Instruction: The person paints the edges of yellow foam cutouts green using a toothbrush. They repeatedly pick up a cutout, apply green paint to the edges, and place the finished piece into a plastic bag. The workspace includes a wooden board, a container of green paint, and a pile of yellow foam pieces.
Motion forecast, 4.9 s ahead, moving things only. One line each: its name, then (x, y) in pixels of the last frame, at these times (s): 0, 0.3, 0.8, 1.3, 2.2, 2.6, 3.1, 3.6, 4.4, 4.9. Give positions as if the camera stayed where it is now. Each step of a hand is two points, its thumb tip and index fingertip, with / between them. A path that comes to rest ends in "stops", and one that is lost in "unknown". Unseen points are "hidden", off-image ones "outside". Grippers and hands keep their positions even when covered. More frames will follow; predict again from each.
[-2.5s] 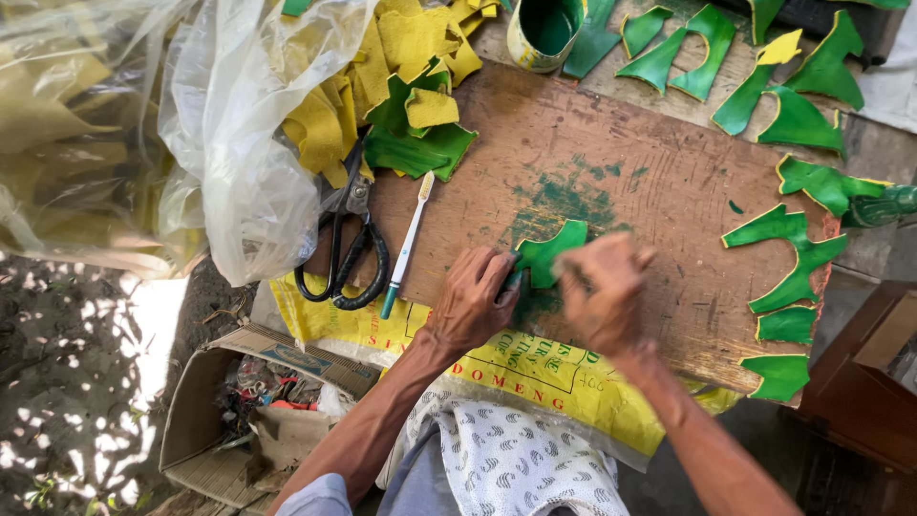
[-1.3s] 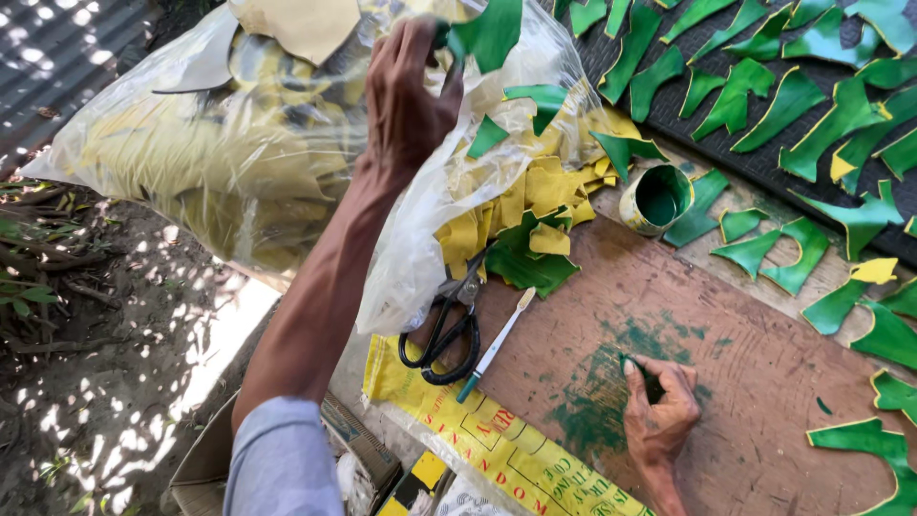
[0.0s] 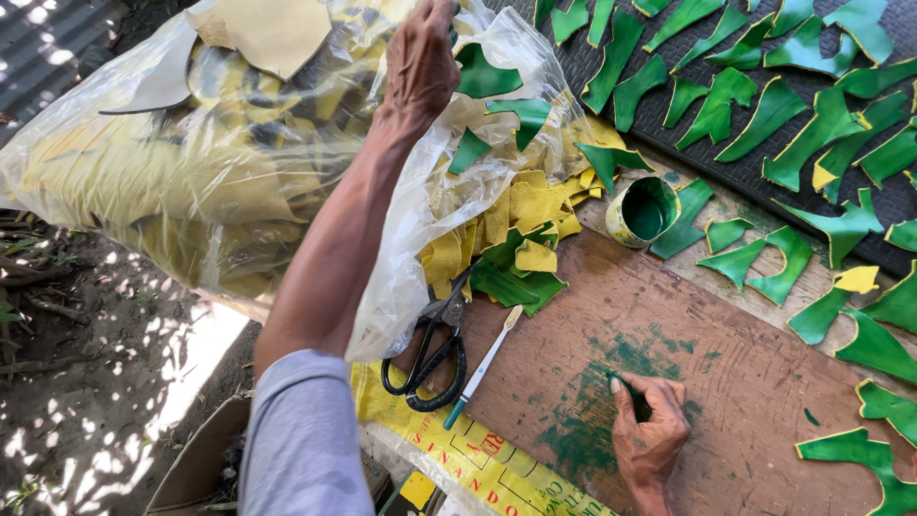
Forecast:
green foam cutout with curled yellow edge: (503, 261) (503, 261) (503, 261) (538, 275) (601, 412) (598, 407) (597, 419) (624, 387) stops
small green-stained paint sponge: (630, 394) (633, 395) (625, 403) (639, 407) (620, 423) (617, 420) (626, 424) (634, 397) (609, 402) (598, 408)
left hand: (437, 33)/(450, 6) (463, 132)/(465, 126) (486, 261)/(483, 244) (511, 273)/(508, 250) (582, 371)/(609, 370) (563, 372)/(572, 376) (572, 393)/(578, 382) (597, 414)/(597, 394) (568, 416)/(582, 388) (568, 416)/(581, 387)
right hand: (618, 381)/(626, 374) (621, 382)/(628, 375) (610, 389)/(618, 383) (632, 396)/(636, 392) (615, 416)/(616, 411) (609, 417)/(613, 412) (614, 419)/(613, 414) (632, 393)/(632, 386) (599, 400)/(604, 395) (589, 409)/(594, 402)

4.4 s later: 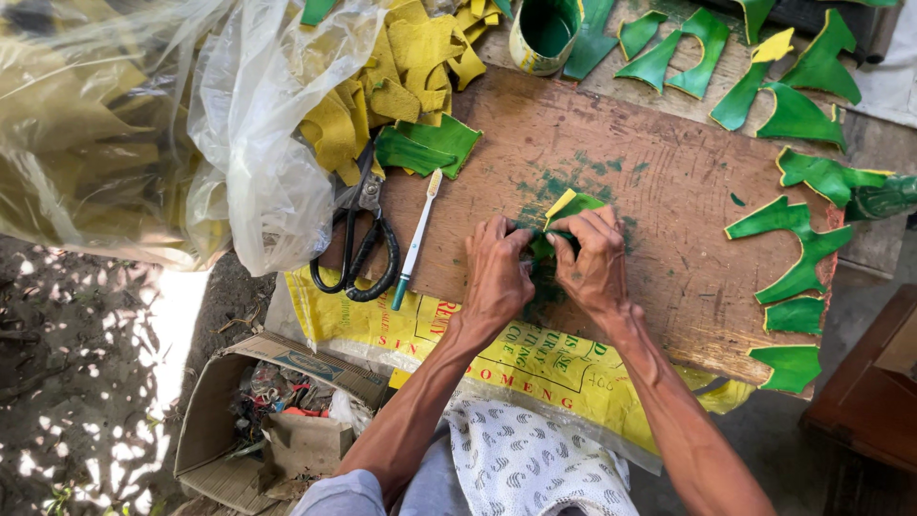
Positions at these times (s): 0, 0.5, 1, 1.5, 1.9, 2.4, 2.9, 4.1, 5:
small green-stained paint sponge: (562, 239) (551, 248) (556, 242) (542, 241) (541, 252) (540, 255) (545, 258) (594, 229) (598, 235)
left hand: (524, 265)/(532, 233) (524, 265)/(531, 233) (528, 271)/(530, 240) (521, 274)/(511, 225) (521, 274)/(513, 226) (521, 273)/(514, 230) (526, 275)/(526, 252) (540, 282)/(544, 252) (546, 279)/(548, 219)
right hand: (551, 240)/(555, 234) (543, 252)/(546, 244) (548, 242)/(550, 234) (549, 238)/(544, 235) (543, 246)/(539, 243) (548, 251)/(542, 247) (549, 256)/(546, 253) (574, 230)/(577, 235) (585, 232)/(590, 228)

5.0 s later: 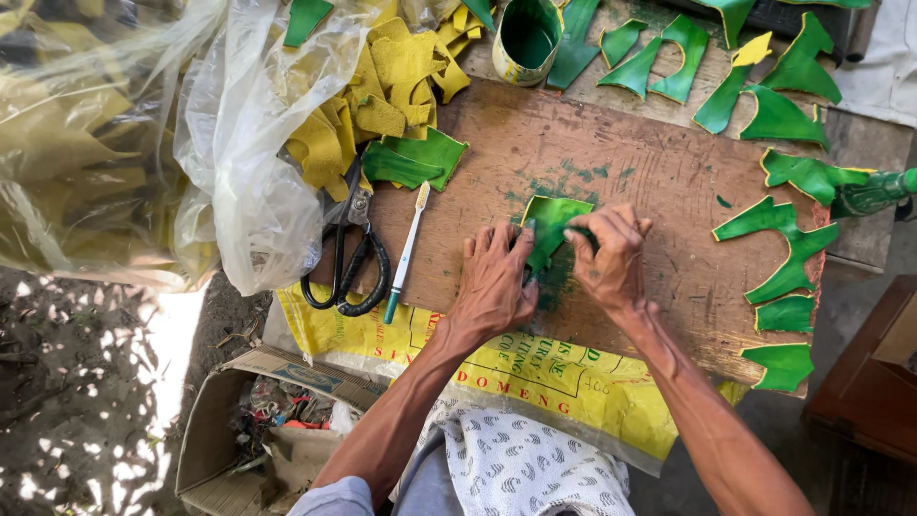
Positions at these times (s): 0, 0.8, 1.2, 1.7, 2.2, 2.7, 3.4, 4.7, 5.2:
small green-stained paint sponge: (582, 235) (596, 224) (571, 210) (583, 212) (579, 213) (594, 211) (606, 203) (579, 191) (577, 196)
left hand: (532, 282)/(531, 222) (531, 282)/(534, 221) (531, 287)/(533, 228) (530, 286)/(533, 224) (531, 280)/(531, 221) (529, 281)/(537, 226) (526, 280)/(537, 227) (514, 288)/(535, 249) (515, 293)/(537, 247)
right hand: (569, 233)/(574, 229) (580, 220)/(583, 221) (558, 207)/(560, 213) (569, 198)/(574, 200) (571, 207)/(576, 207) (586, 205)/(590, 206) (597, 191)/(602, 195) (565, 188)/(564, 187) (567, 197)/(573, 196)

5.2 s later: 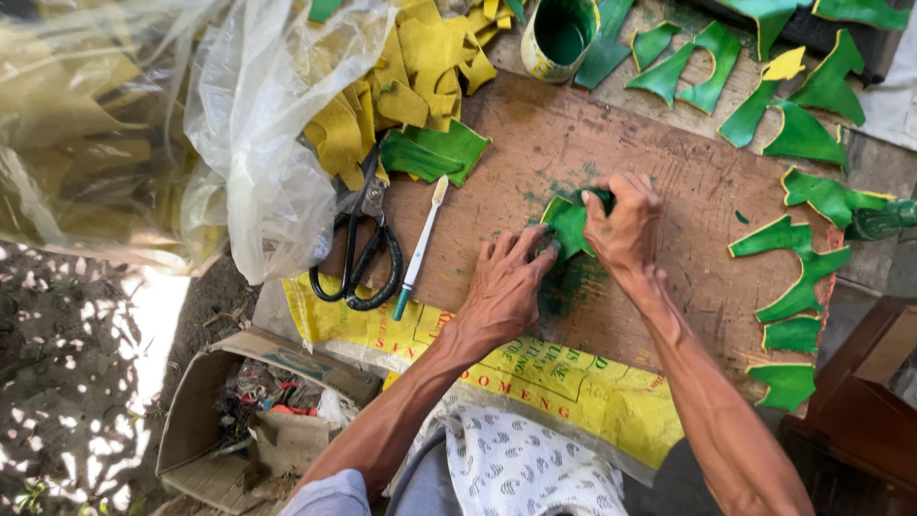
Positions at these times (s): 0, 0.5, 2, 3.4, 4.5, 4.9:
green foam cutout with curled yellow edge: (566, 225) (558, 223) (561, 232) (553, 254) (577, 233) (579, 246)
small green-stained paint sponge: (596, 199) (579, 223) (588, 236) (554, 226) (638, 197) (628, 207)
left hand: (530, 292)/(556, 248) (529, 290)/(554, 253) (527, 289)/(553, 251) (533, 290)/(541, 272) (535, 294)/(539, 270) (542, 299)/(541, 259)
right hand: (586, 199)/(592, 199) (572, 209)/(578, 208) (581, 235)/(582, 231) (552, 228)/(554, 220) (629, 190)/(633, 195) (618, 194)/(621, 194)

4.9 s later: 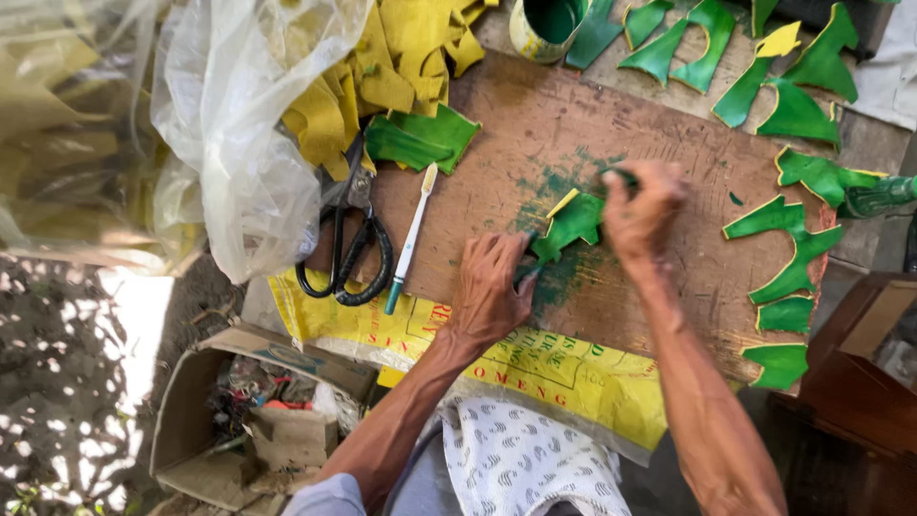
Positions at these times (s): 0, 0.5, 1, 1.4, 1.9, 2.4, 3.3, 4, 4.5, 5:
green foam cutout with curled yellow edge: (570, 224) (569, 212) (571, 214) (568, 212) (572, 204) (578, 231) outside outside outside outside
narrow green foam cutout with yellow tip: (404, 148) (404, 148) (404, 148) (404, 148) (404, 148) (404, 148) (404, 148) (404, 148) (441, 143) (451, 99)
small green-stained paint sponge: (620, 181) (621, 207) (643, 182) (581, 238) (569, 232) (633, 217) (651, 211) (643, 200) (640, 208) (648, 216)
left hand: (534, 279)/(532, 238) (538, 273)/(525, 228) (533, 272)/(518, 226) (534, 274)/(521, 226) (537, 275)/(520, 227) (547, 283)/(523, 228) (428, 93)/(409, 6) outside (417, 138)/(436, 116) (433, 102)/(453, 77)
right hand: (610, 167)/(613, 166) (607, 201)/(613, 201) (622, 176)/(624, 183) (563, 234)/(567, 231) (560, 215)/(565, 219) (626, 207)/(630, 205) (643, 202)/(651, 199) (635, 192)/(643, 189) (633, 200)/(640, 197) (641, 203)/(646, 206)

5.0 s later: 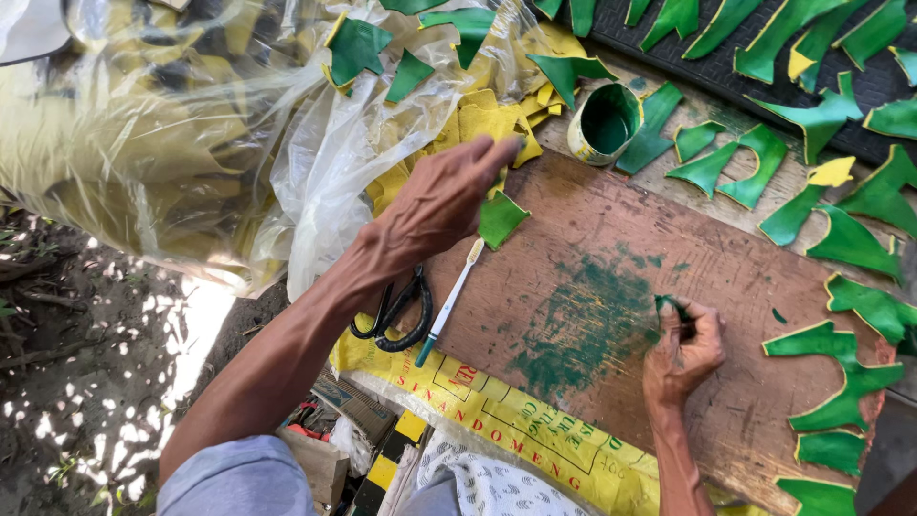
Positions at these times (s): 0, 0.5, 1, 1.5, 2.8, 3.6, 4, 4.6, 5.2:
narrow green foam cutout with yellow tip: (494, 183) (581, 306) (572, 313) (567, 312) (578, 313) (576, 309) (571, 321) (573, 321) (564, 324)
small green-stained paint sponge: (673, 314) (670, 315) (613, 331) (586, 323) (650, 297) (561, 339) (615, 307) (613, 304) (598, 303)
left hand: (480, 184)/(499, 166) (539, 362)/(534, 328) (542, 344)/(533, 320) (545, 351)/(533, 334) (545, 352)/(532, 338) (551, 349)/(536, 342) (550, 353)/(534, 349) (551, 352)/(535, 345) (547, 355)/(531, 352)
right hand: (667, 300)/(672, 304) (669, 316)/(674, 303) (601, 323)/(603, 320) (576, 309)/(581, 307) (631, 298)/(632, 302) (567, 317)/(568, 323) (590, 303)/(591, 320) (595, 295)/(600, 302) (581, 299)/(587, 305)

